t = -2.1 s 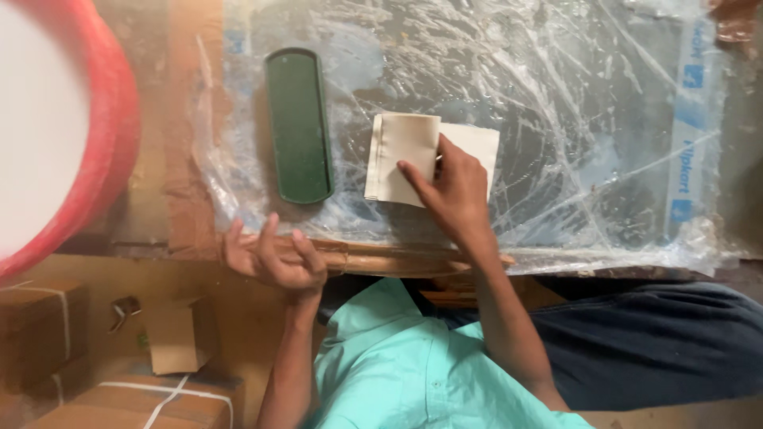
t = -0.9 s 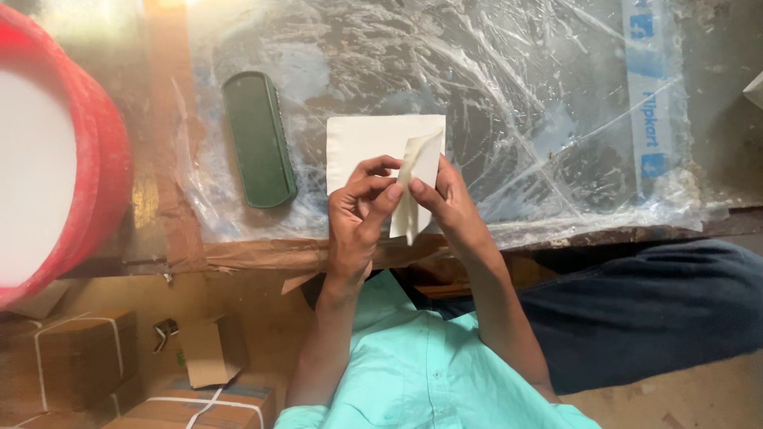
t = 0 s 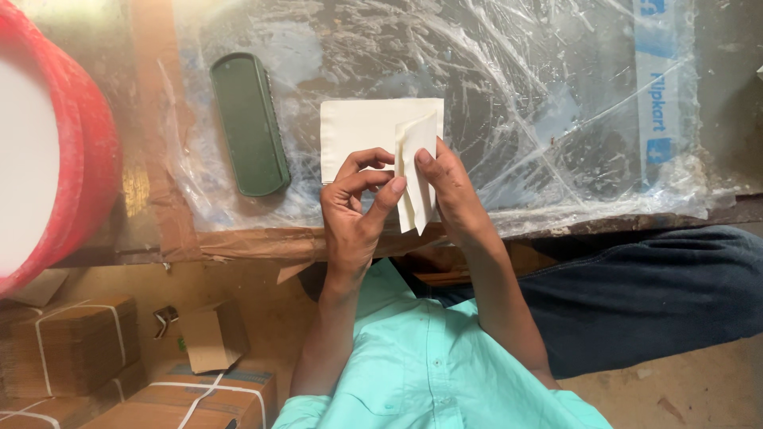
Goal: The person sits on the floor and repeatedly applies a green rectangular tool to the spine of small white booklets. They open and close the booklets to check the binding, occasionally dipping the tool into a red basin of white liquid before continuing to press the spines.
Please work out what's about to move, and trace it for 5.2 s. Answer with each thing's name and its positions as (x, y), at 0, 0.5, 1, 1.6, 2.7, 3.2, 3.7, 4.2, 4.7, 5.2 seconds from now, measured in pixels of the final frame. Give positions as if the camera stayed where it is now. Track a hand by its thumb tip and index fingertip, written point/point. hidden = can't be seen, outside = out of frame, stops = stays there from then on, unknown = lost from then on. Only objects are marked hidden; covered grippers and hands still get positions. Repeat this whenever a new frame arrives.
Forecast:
green rectangular brush tool: (250, 124) (250, 124) (250, 124) (250, 124) (250, 124) (250, 124) (250, 124) (282, 84) (380, 109) (358, 58)
white paper sheet: (416, 173) (408, 174) (404, 165) (384, 180) hidden hidden hidden hidden hidden hidden
white paper sheet: hidden hidden hidden (418, 167) (502, 90) (401, 142) (392, 135) (401, 134) stops
left hand: (402, 185)/(402, 185) (398, 184)/(396, 183) (397, 183)/(388, 178) (376, 177)/(374, 174) unknown
right hand: (422, 151)/(399, 137) (417, 151)/(395, 134) (400, 168)/(417, 115) (431, 158)/(417, 161) (568, 107)/(552, 93) (439, 139)/(463, 97) (431, 137)/(464, 88) (426, 161)/(444, 97) (328, 216)/(345, 147) (401, 177)/(448, 122)

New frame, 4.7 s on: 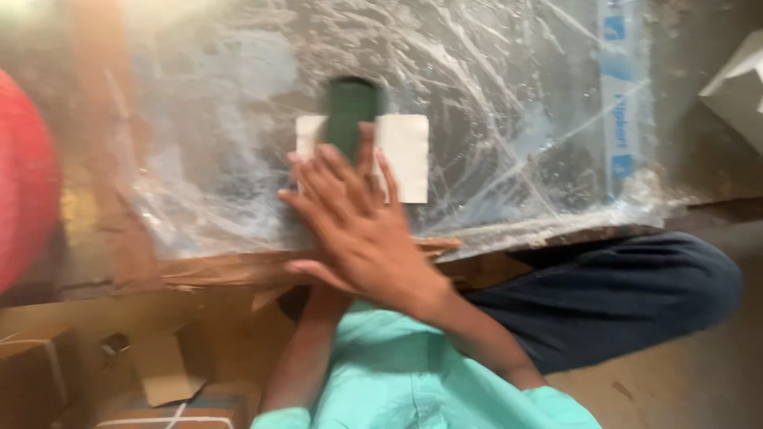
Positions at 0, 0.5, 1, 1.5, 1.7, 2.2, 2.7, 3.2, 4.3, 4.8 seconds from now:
green rectangular brush tool: (348, 129) (323, 73) (195, 125) (195, 125) (195, 125) (195, 125) (195, 125) (195, 125) (402, 137) (258, 102)
white paper sheet: (384, 153) (384, 153) (384, 153) (384, 153) (366, 155) (360, 154) (345, 164) hidden hidden hidden
left hand: (361, 172)/(353, 121) (363, 127)/(346, 68) (253, 204)/(235, 188) (262, 222)/(253, 211) (262, 222)/(254, 211) (260, 221)/(252, 209) (253, 229)/(250, 215) (254, 234)/(256, 217) (408, 187)/(423, 140) (314, 151)/(284, 97)
right hand: (300, 257)/(315, 179) (379, 208)/(426, 148) (404, 193)/(432, 158) (420, 169)/(440, 155) (429, 163)/(445, 164) (372, 168)/(382, 162) (352, 180)/(392, 149) (353, 172)/(343, 123) (314, 266)/(323, 221) (403, 209)/(446, 159)

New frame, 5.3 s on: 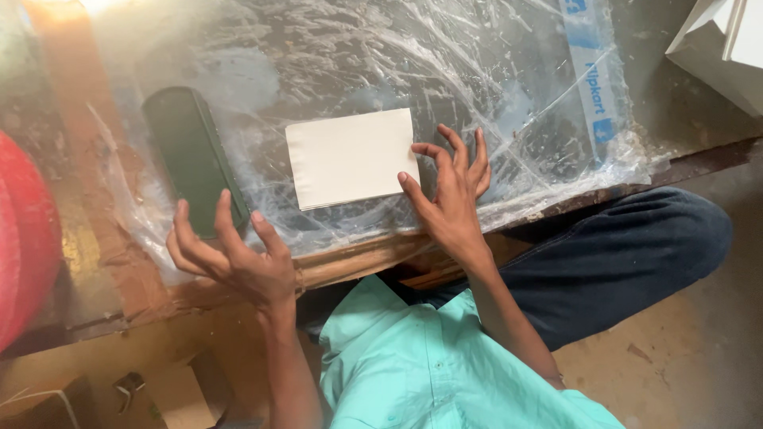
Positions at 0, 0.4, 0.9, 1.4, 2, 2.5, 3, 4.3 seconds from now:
green rectangular brush tool: (195, 164) (195, 164) (195, 164) (195, 164) (327, 136) (478, 85) (191, 152) (206, 169)
white paper sheet: (353, 158) (351, 157) (323, 154) hidden hidden hidden hidden hidden
white paper sheet: hidden (344, 158) (344, 158) (344, 158) (344, 158) (344, 158) (344, 158) (256, 94)
left hand: (253, 211)/(230, 196) (243, 224)/(231, 211) (232, 229)/(226, 211) (235, 209)/(194, 192) (351, 176)/(332, 117) (475, 143)/(465, 87) (234, 178)/(178, 151) (249, 244)/(240, 224)
right hand: (399, 180)/(417, 154) (379, 157)/(360, 149) (324, 170)/(357, 143) (339, 178)/(349, 92) (394, 174)/(413, 105) (297, 230)/(315, 172) (395, 162)/(417, 129) (323, 156)/(330, 125)

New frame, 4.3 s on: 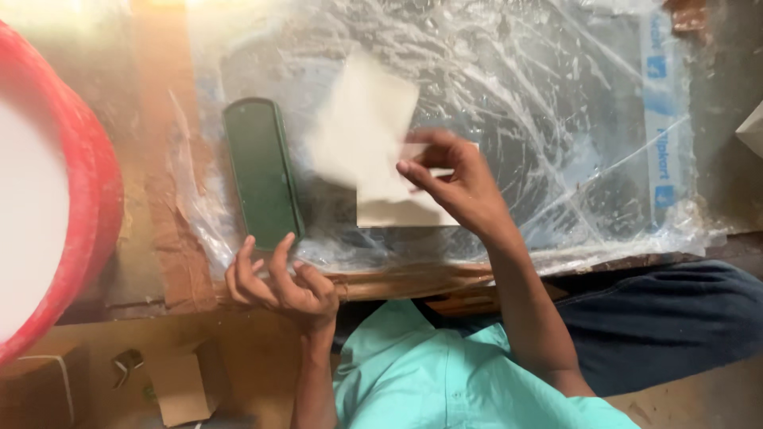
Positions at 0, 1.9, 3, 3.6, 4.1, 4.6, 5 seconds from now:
green rectangular brush tool: (263, 173) (403, 120) (256, 165) stops
white paper sheet: (405, 200) (405, 200) (381, 179) (447, 36) (446, 7) hidden hidden
left hand: (293, 256)/(286, 233) (423, 178)/(410, 123) (310, 251)/(300, 233) (296, 251)/(298, 231) (291, 238)/(282, 220) (295, 227)/(283, 211) (292, 187)/(218, 154)
right hand: (392, 185)/(398, 153) (440, 221)/(477, 172) (383, 185)/(371, 175) (391, 179)/(428, 108) (454, 64)/(457, 38) outside (455, 189)/(449, 155)

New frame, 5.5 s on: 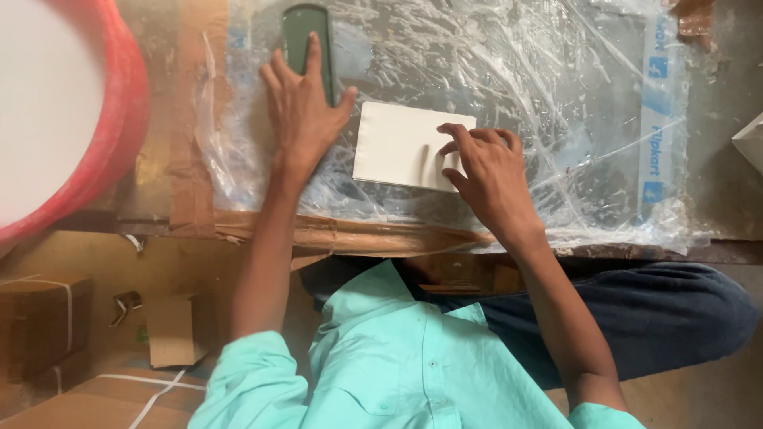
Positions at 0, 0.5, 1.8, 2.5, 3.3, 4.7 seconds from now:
green rectangular brush tool: (308, 57) (379, 62) (274, 111) stops
left hand: (339, 91)/(310, 36) (401, 126)/(396, 58) (328, 148)/(292, 114) (318, 177)/(296, 159) (319, 185)/(303, 164) (395, 184)/(395, 167)
right hand: (445, 168)/(443, 125) (455, 182)/(469, 125) (519, 111)/(506, 110) (501, 115)/(499, 109) (419, 154)/(431, 109) (454, 144)/(440, 133)

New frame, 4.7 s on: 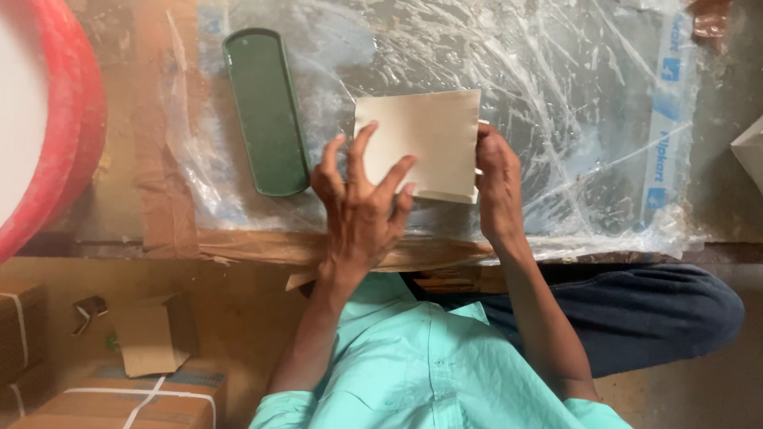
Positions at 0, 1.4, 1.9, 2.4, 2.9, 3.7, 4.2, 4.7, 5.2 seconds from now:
white paper sheet: (417, 143) (405, 145) (376, 152) (433, 178) (483, 197) (477, 193) (474, 193) (459, 165) (447, 169)
left hand: (410, 184)/(409, 163) (315, 201)/(309, 181) (337, 197)/(326, 173) (445, 184)/(434, 173) (503, 209)/(499, 211) (491, 203)/(492, 199) (491, 203)/(490, 202) (475, 190)/(466, 181) (483, 205)/(477, 194)
right hand: (480, 143)/(461, 127) (421, 145)/(445, 106) (394, 153)/(426, 131) (495, 170)/(514, 148) (564, 169)/(546, 142) (547, 162)/(533, 136) (544, 160)/(524, 135) (488, 191)/(535, 138) (488, 199)/(487, 169)

